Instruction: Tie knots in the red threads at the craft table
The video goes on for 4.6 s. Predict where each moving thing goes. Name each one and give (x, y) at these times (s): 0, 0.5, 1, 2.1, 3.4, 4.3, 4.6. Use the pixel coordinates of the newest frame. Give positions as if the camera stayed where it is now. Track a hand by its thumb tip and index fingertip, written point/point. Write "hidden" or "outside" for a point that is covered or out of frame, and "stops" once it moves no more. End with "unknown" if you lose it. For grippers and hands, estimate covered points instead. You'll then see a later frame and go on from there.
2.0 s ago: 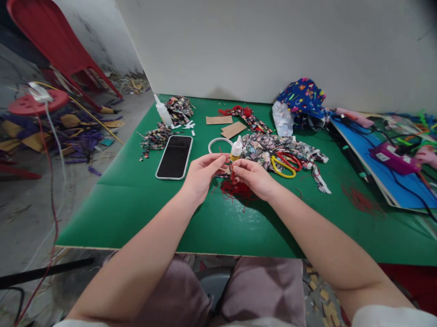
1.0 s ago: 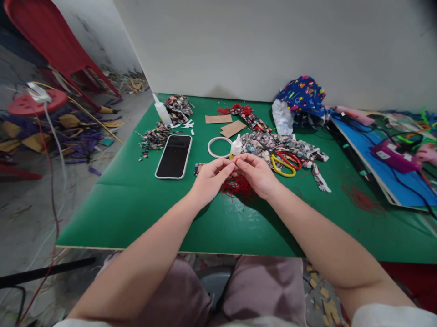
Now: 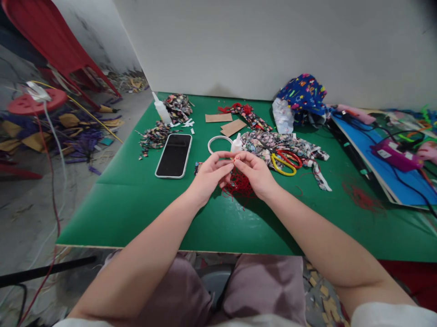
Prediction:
left hand: (237, 165)/(236, 157) (237, 165)/(239, 163) (235, 164)/(236, 167) stops

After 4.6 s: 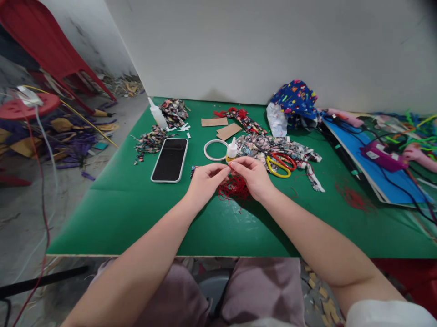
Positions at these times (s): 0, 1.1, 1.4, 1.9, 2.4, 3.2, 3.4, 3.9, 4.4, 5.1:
bundle of red threads: (233, 185) (235, 184) (236, 183) (237, 183) (236, 186) (242, 186) (245, 185) (233, 188) stops
left hand: (232, 169)/(232, 170) (234, 170)/(234, 172) (234, 171)/(235, 174) (230, 176)/(231, 182) (224, 166)/(225, 150) (241, 179)/(240, 177) (241, 181)/(241, 180) (234, 166)/(239, 161) (235, 169)/(236, 170) (235, 171)/(236, 173)
right hand: (231, 164)/(231, 164) (238, 155)/(238, 158) (249, 147)/(249, 150) (270, 140)/(268, 143) (248, 156)/(248, 157) (250, 151)/(249, 153) (254, 148)/(253, 150) (236, 168)/(235, 169) (239, 165)/(234, 159) (235, 168)/(231, 168)

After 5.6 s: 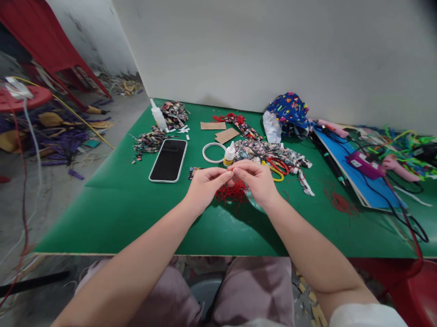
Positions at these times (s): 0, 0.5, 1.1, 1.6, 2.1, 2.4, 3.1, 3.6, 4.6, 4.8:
bundle of red threads: (231, 189) (232, 190) (232, 190) (234, 188) (234, 186) (234, 186) (241, 184) (238, 187) stops
left hand: (233, 173)/(234, 177) (233, 174)/(233, 180) (233, 175)/(234, 179) (235, 175)/(235, 176) (232, 174)/(231, 176) (229, 177)/(230, 179) (232, 187)/(233, 190) (235, 180)/(237, 178) (237, 180)/(237, 174) (236, 179)/(236, 177)
right hand: (233, 170)/(230, 170) (232, 172)/(231, 172) (232, 175)/(232, 173) (238, 165)/(238, 166) (255, 152)/(254, 154) (272, 158)/(271, 160) (261, 165)/(258, 167) (244, 182)/(244, 184) (241, 186)/(240, 188) (241, 183)/(240, 184)

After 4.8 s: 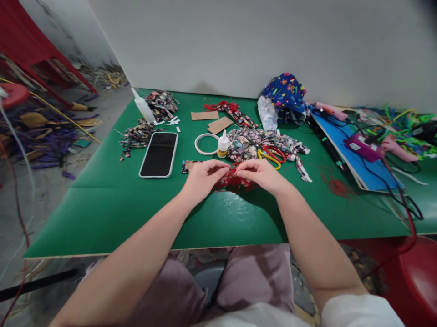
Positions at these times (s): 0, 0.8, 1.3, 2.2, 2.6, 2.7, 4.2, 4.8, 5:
bundle of red threads: (233, 179) (240, 174) (234, 178) (224, 179) (223, 179) (223, 180) (237, 181) stops
left hand: (230, 170)/(230, 169) (231, 171)/(233, 173) (234, 168)/(235, 164) (222, 158)/(224, 158) (218, 154)/(220, 154) (217, 154)/(219, 154) (232, 178)/(224, 189) (229, 172)/(223, 185) (229, 171)/(223, 184)
right hand: (236, 174)/(235, 175) (248, 161)/(246, 161) (236, 172)/(236, 173) (230, 178)/(230, 179) (229, 181)/(229, 182) (229, 183)/(230, 184) (233, 169)/(233, 169) stops

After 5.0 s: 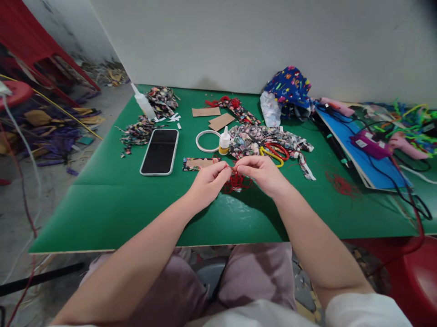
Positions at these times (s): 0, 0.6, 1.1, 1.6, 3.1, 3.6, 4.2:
left hand: (230, 168)/(225, 182) (230, 168)/(227, 182) (230, 168)/(229, 181) (233, 170)/(231, 183) (231, 167)/(227, 181) (223, 161)/(226, 170) (228, 164)/(232, 172)

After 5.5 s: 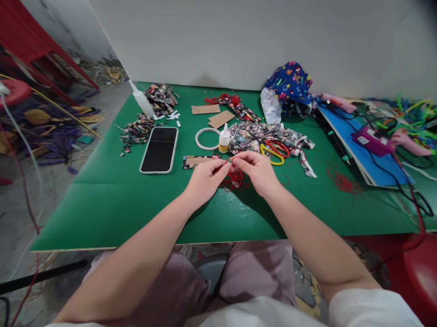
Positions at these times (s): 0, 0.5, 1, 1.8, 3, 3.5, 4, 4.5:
left hand: (230, 164)/(233, 171) (229, 161)/(233, 168) (233, 166)/(231, 181) (228, 169)/(226, 179) (236, 166)/(233, 165) (233, 163)/(231, 164) (233, 166)/(234, 166) (228, 168)/(231, 171)
right hand: (233, 160)/(232, 160) (239, 155)/(238, 156) (232, 163)/(232, 163) (229, 166)/(227, 167) (234, 158)/(233, 160) (234, 158)/(233, 158) (231, 162)/(230, 162) (230, 166)/(227, 167)

